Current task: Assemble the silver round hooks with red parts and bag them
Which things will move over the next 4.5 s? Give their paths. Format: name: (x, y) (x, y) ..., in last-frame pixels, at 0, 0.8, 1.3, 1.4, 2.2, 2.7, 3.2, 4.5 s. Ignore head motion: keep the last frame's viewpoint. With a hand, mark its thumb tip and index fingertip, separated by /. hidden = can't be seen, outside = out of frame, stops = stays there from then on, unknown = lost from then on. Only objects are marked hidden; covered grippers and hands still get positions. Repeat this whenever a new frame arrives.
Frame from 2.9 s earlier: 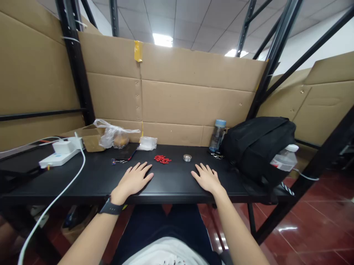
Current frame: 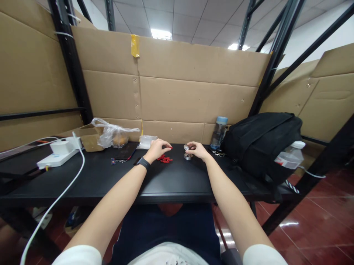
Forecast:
silver round hook disc: (187, 148) (175, 143) (175, 145) (175, 145) (175, 155) stops
silver round hook disc: hidden hidden hidden hidden hidden hidden (187, 155) (177, 144)
small red hook part: (171, 149) (173, 142) (173, 145) (174, 145) (177, 151) stops
small red hook part: hidden hidden hidden hidden hidden hidden (172, 158) (174, 146)
left hand: (171, 148)/(171, 148) (173, 143)/(174, 143) (173, 145)/(174, 145) (173, 145)/(174, 146) (174, 152)/(175, 148) (170, 159)/(170, 158) (172, 158)/(171, 160) (174, 145)/(174, 147)
right hand: (186, 153)/(187, 146) (175, 149)/(175, 140) (174, 151)/(175, 143) (174, 151)/(176, 145) (178, 151)/(177, 152) (179, 150)/(179, 151) (186, 158)/(185, 153) (177, 148)/(179, 142)

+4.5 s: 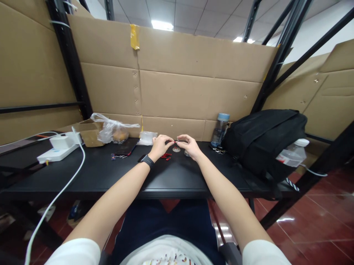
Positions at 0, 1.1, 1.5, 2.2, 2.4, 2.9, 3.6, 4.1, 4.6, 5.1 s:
silver round hook disc: (176, 149) (176, 149) (176, 149) (176, 149) (176, 149) (176, 149) (176, 149) (178, 150) (176, 145) (174, 140)
silver round hook disc: (178, 141) (176, 143) (175, 145) (178, 157) (179, 158) (179, 158) (179, 158) (180, 159) (180, 151) (183, 136)
small red hook part: (175, 142) (174, 141) (177, 144) (180, 155) (179, 157) (179, 157) (179, 157) (181, 157) (182, 149) (184, 137)
small clear plastic bag: hidden hidden hidden hidden hidden (145, 137) hidden hidden hidden (170, 146)
left hand: (174, 142)/(174, 143) (174, 143)/(174, 143) (174, 141)/(175, 141) (155, 145)/(157, 142) (145, 144)/(147, 142) (145, 137)/(146, 138) (173, 149)/(175, 147) (177, 147)/(177, 149) (178, 143)/(178, 144) (173, 140)/(172, 142)
right hand: (178, 144)/(179, 138) (177, 143)/(176, 143) (177, 146)/(178, 148) (180, 153)/(180, 154) (179, 152)/(180, 152) (182, 151)/(182, 150) (184, 156)/(180, 150) (181, 158)/(180, 158) (183, 151)/(182, 152) (185, 137)/(185, 138)

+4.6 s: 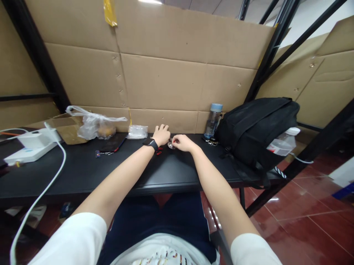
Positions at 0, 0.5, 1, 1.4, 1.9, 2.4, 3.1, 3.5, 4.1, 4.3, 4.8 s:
silver round hook disc: (167, 139) (164, 134) (165, 133) (166, 136) (171, 135) (182, 133) (179, 147) (177, 149) (173, 146) (171, 147) (170, 147)
silver round hook disc: (171, 145) (173, 129) (168, 133) (168, 136) (173, 135) (183, 133) (180, 147) (178, 149) (174, 146) (172, 147) (170, 147)
small red hook part: (173, 143) (175, 130) (170, 133) (173, 134) (176, 135) (186, 132) (182, 147) (178, 149) hidden hidden hidden
small clear plastic bag: hidden (160, 141) (161, 142) (160, 141) (159, 141) (170, 140) (169, 147) (166, 146) (168, 149) stops
left hand: (169, 137)/(170, 138) (163, 134)/(163, 136) (164, 132)/(164, 134) (164, 134)/(165, 136) (155, 143)/(156, 139) (169, 146)/(172, 148) (166, 159)/(174, 154) (162, 161)/(171, 158) (160, 161)/(171, 158) (159, 161)/(171, 159) (164, 155)/(167, 149)
right hand: (174, 144)/(173, 146) (176, 130)/(175, 131) (169, 132)/(171, 133) (168, 134)/(168, 130) (169, 139)/(170, 130) (179, 137)/(180, 130) (179, 156)/(181, 151) (176, 157)/(177, 152) (173, 152)/(171, 144) (170, 150)/(171, 142) (171, 146)/(169, 142)

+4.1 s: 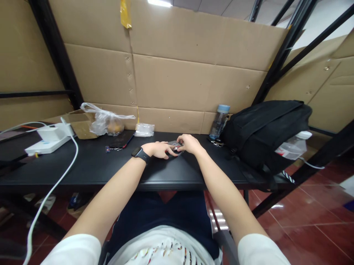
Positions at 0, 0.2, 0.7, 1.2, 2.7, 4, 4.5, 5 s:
silver round hook disc: (179, 145) (177, 146) (176, 146) (174, 142) (171, 139) (165, 134) stops
silver round hook disc: (180, 145) (178, 146) (177, 146) (174, 142) (172, 139) (165, 134) stops
small clear plastic bag: (175, 147) (175, 148) (176, 148) (174, 142) (171, 140) (163, 133) stops
left hand: (166, 159)/(177, 157) (165, 159)/(177, 157) (170, 154)/(173, 148) (169, 139)/(169, 139) (164, 136)/(166, 136) (143, 135)/(146, 132) (142, 130)/(143, 130) (165, 137)/(165, 138)
right hand: (179, 151)/(178, 143) (176, 148)/(177, 141) (178, 144)/(175, 141) (178, 142)/(178, 143) (178, 140)/(176, 139) (164, 138)/(163, 134) (185, 147)/(183, 138) (184, 148)/(184, 142)

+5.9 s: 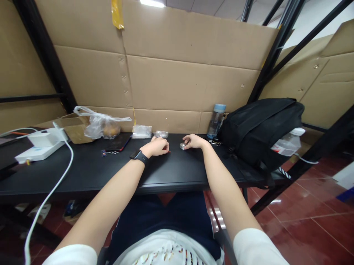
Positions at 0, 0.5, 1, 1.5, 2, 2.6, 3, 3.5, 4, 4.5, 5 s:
silver round hook disc: (183, 145) (180, 135) (171, 132) (171, 133) (172, 134) (174, 139) (173, 147) (173, 154) stops
silver round hook disc: hidden hidden hidden hidden hidden hidden hidden (183, 145) (183, 145) (174, 133) (172, 133)
small red hook part: (168, 152) (169, 136) (168, 133) (170, 133) (171, 134) (173, 139) (175, 145) (175, 152) stops
small red hook part: hidden hidden hidden hidden hidden hidden hidden hidden (171, 141) (169, 134) hidden
left hand: (166, 151)/(166, 153) (169, 136)/(170, 135) (169, 133)/(169, 134) (168, 134)/(170, 135) (169, 135)/(171, 136) (173, 142)/(174, 140) (166, 143)/(168, 144) (167, 147)/(167, 149) (169, 141)/(171, 142) (169, 134)/(170, 136) (168, 134)/(168, 135)
right hand: (184, 150)/(182, 141) (179, 141)/(178, 132) (172, 140)/(171, 129) (170, 140)/(171, 133) (173, 136)/(172, 137) (174, 137)/(174, 140) (176, 143)/(176, 145) (184, 150)/(180, 143) (184, 149)/(180, 142) (170, 140)/(171, 130) (169, 139)/(171, 130)

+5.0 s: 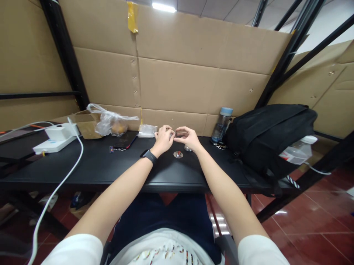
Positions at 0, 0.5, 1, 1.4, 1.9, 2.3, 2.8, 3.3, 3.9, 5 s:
silver round hook disc: (178, 155) (178, 155) (178, 155) (178, 155) (178, 155) (178, 155) (177, 142) (176, 137) (176, 137) (188, 132)
silver round hook disc: (178, 134) (178, 134) (179, 134) (179, 135) (180, 143) (173, 144) (172, 141) (173, 137) (174, 137) (187, 132)
small red hook part: (179, 153) (179, 153) (179, 153) (179, 153) (179, 153) (179, 153) (179, 141) (178, 137) hidden hidden
small red hook part: hidden hidden hidden (178, 134) (178, 141) (174, 141) (171, 139) (172, 136) hidden hidden
small clear plastic bag: hidden hidden hidden hidden hidden hidden hidden hidden (170, 137) (179, 142)
left hand: (174, 135)/(174, 136) (174, 135)/(174, 135) (175, 135)/(175, 136) (176, 135)/(176, 136) (178, 143)/(177, 143) (174, 141)/(174, 143) (172, 140)/(172, 140) (174, 137)/(173, 136) (171, 132)/(171, 132) (175, 150)/(180, 148)
right hand: (175, 140)/(177, 131) (175, 141)/(177, 132) (177, 138)/(179, 135) (179, 136)/(178, 136) (179, 140)/(179, 141) (178, 147)/(179, 145) (180, 143)/(179, 143) (175, 137)/(177, 138) (177, 137)/(175, 130) (184, 132)/(188, 127)

